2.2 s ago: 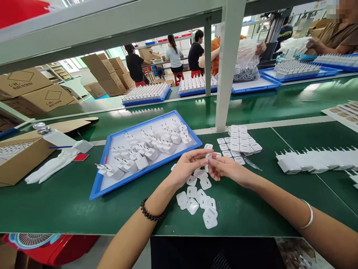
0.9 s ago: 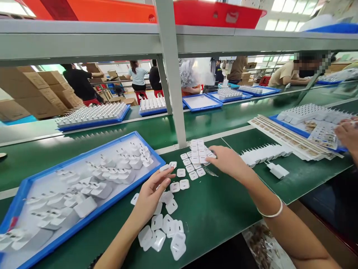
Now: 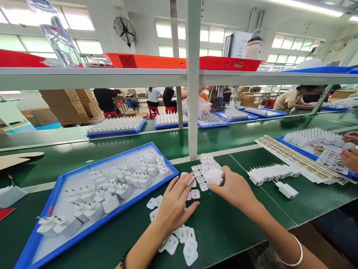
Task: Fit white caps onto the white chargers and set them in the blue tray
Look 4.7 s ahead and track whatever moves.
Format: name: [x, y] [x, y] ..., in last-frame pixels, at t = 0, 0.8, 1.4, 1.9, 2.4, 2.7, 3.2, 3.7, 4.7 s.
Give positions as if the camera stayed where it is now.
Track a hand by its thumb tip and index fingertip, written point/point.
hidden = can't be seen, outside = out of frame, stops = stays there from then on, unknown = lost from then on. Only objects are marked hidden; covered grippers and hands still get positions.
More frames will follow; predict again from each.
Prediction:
white USB charger: [213, 177] [175, 193] [185, 198] [184, 196] [184, 194] [180, 190] [176, 188] [179, 189] [182, 191]
white USB charger: [220, 177] [183, 185] [196, 197] [195, 193] [195, 192] [191, 189] [184, 181] [187, 183] [189, 183]
white printed cap: hidden hidden [190, 186] [189, 182] [193, 182] [195, 180] [192, 182] [191, 186] [193, 188]
white square cap: [184, 176] [177, 177] [182, 181] [186, 184] [188, 182] [187, 180] [176, 175] [179, 177] [182, 179]
left hand: [195, 200]/[197, 178] [190, 195]/[192, 182] [197, 214]/[201, 197] [195, 208]/[198, 192] [196, 209]/[196, 192] [195, 207]/[194, 189] [186, 190]/[187, 177] [188, 192]/[189, 180] [191, 194]/[192, 182]
right hand: [212, 183]/[220, 180] [190, 192]/[181, 184] [190, 186]/[192, 188] [190, 181]/[195, 183] [191, 184]/[199, 185] [195, 180]/[201, 181] [192, 185]/[197, 190] [191, 189]/[198, 193] [192, 194]/[204, 195]

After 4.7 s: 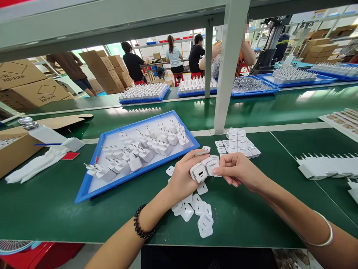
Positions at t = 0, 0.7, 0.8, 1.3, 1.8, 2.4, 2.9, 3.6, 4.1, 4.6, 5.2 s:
white USB charger: [199, 173] [200, 176] [200, 176] [199, 171] [203, 178] [194, 167] [195, 167] [198, 172] stops
white USB charger: [209, 164] [211, 168] [211, 168] [212, 168] [218, 178] [208, 163] [205, 160] [208, 161] stops
white printed cap: [213, 167] [214, 170] [214, 170] [213, 168] [219, 178] [208, 163] [207, 160] [209, 161] stops
white printed cap: hidden hidden hidden hidden [215, 159] [223, 151] [209, 168] [204, 171] stops
white square cap: [201, 153] [203, 154] [203, 155] [205, 155] [209, 160] [200, 149] [195, 149] [199, 151] stops
left hand: [209, 172]/[213, 159] [209, 174]/[216, 161] [210, 174]/[216, 161] [217, 178]/[216, 161] [220, 186]/[223, 172] [211, 172]/[210, 156] [205, 166]/[207, 154] stops
right hand: [211, 173]/[226, 176] [211, 175]/[227, 178] [211, 176]/[228, 178] [207, 172]/[228, 177] [211, 162]/[226, 169] [220, 148]/[227, 150] [209, 168]/[215, 176] [207, 170]/[218, 183] [206, 170]/[215, 184] [204, 172]/[216, 185] [204, 172]/[218, 185]

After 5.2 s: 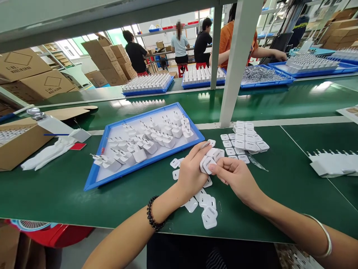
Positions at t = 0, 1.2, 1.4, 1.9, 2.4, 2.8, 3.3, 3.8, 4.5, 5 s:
white USB charger: [205, 165] [213, 175] [216, 183] [208, 173] [210, 180] [203, 169] [204, 170] [205, 170] [210, 180] [192, 175]
white USB charger: [215, 155] [224, 165] [229, 171] [225, 166] [227, 172] [221, 169] [221, 171] [222, 170] [227, 175] [201, 165]
white printed cap: [217, 155] [227, 167] [231, 172] [227, 167] [230, 174] [222, 170] [222, 171] [223, 171] [229, 176] [202, 166]
white printed cap: [209, 165] [215, 177] [218, 185] [209, 174] [211, 181] [203, 168] [204, 169] [205, 170] [211, 181] [194, 176]
white square cap: [205, 145] [217, 157] [220, 159] [213, 149] [213, 148] [214, 147] [214, 150] [215, 151] [209, 166] [206, 175]
left hand: [210, 161]/[214, 147] [219, 170]/[227, 154] [221, 176]/[231, 159] [222, 171]/[228, 155] [223, 176]/[233, 161] [221, 176]/[228, 159] [222, 180]/[227, 160] [222, 180]/[228, 160] [223, 184]/[232, 164] [191, 175]/[199, 160]
right hand: [209, 165]/[223, 179] [210, 174]/[214, 152] [214, 170]/[212, 157] [214, 171]/[214, 152] [213, 175]/[217, 163] [218, 166]/[210, 157] [217, 168]/[209, 158] [214, 169]/[209, 160] [212, 172]/[212, 162] [223, 160]/[213, 151]

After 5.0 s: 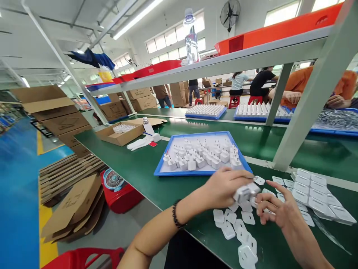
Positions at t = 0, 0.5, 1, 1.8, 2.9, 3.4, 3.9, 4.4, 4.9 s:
white square cap: [255, 203] [257, 205] [248, 207] [248, 209] [247, 208] [246, 208] [245, 208] stops
left hand: [241, 194]/[251, 185] [164, 162]/[164, 162] [174, 165]/[174, 158] [169, 169]/[162, 148] [180, 167]/[179, 147] [183, 159]/[178, 149] [175, 160]/[176, 151] [178, 165]/[175, 152] [176, 159]/[172, 146]
right hand: [280, 194]/[266, 184] [255, 202]/[249, 197] [251, 206]/[246, 203] [250, 209]/[246, 205] [249, 206]/[247, 204] [249, 207]/[246, 205] [247, 208]/[244, 206] stops

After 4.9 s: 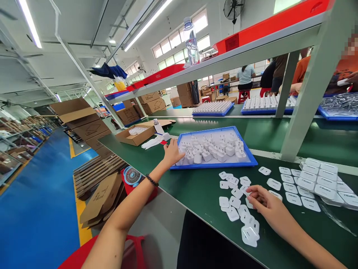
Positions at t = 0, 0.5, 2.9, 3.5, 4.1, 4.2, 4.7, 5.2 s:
white square cap: [246, 191] [246, 191] [247, 190] [248, 190] [247, 191] [249, 189] [247, 182] [246, 185]
left hand: [184, 153]/[180, 142] [188, 151]/[185, 142] [186, 140]/[183, 136] [200, 159]/[204, 139] [195, 155]/[202, 146] [198, 155]/[201, 144] [198, 156]/[202, 136] [197, 158]/[204, 141]
right hand: [249, 195]/[246, 194] [248, 195]/[246, 194] [250, 194]/[246, 194] [250, 194]/[247, 195] [249, 195]/[245, 194] [250, 194]/[246, 193] [251, 191]/[244, 186] [251, 192]/[245, 188]

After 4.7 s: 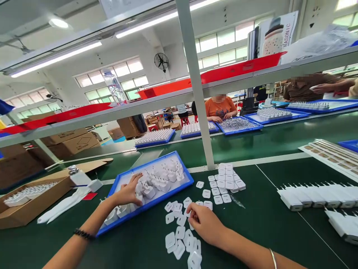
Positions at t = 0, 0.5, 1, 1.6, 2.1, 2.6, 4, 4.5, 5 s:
white square cap: [189, 212] [188, 216] [190, 225] [190, 222] stops
left hand: [141, 204]/[145, 176] [140, 208]/[148, 182] [136, 203]/[138, 181] [125, 191]/[122, 188] [123, 190]/[117, 190] [137, 172]/[134, 172] [142, 176]/[139, 177] unknown
right hand: [193, 220]/[188, 218] [193, 221]/[189, 219] [192, 229]/[191, 229] [192, 230]/[190, 229] [192, 229]/[191, 229] [190, 229]/[188, 229] [192, 230]/[189, 231] stops

